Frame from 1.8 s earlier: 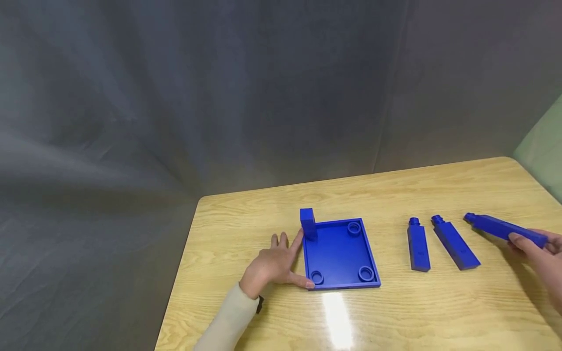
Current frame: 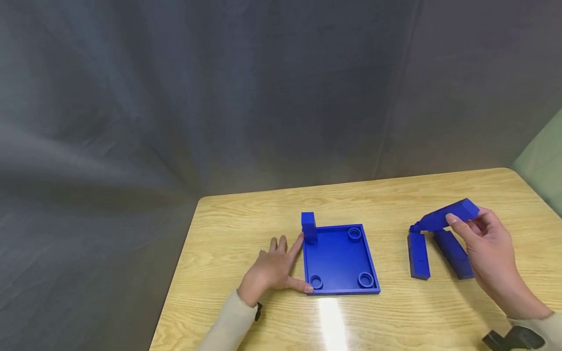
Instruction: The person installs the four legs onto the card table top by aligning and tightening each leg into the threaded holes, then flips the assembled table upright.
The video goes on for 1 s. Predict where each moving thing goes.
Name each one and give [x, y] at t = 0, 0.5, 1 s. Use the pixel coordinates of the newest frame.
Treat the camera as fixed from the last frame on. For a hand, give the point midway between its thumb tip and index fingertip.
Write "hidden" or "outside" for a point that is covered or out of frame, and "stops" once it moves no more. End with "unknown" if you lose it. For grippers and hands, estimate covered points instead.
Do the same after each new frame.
blue table leg: [446, 215] [411, 210] [385, 212]
right hand: [462, 216] [423, 208] [395, 211]

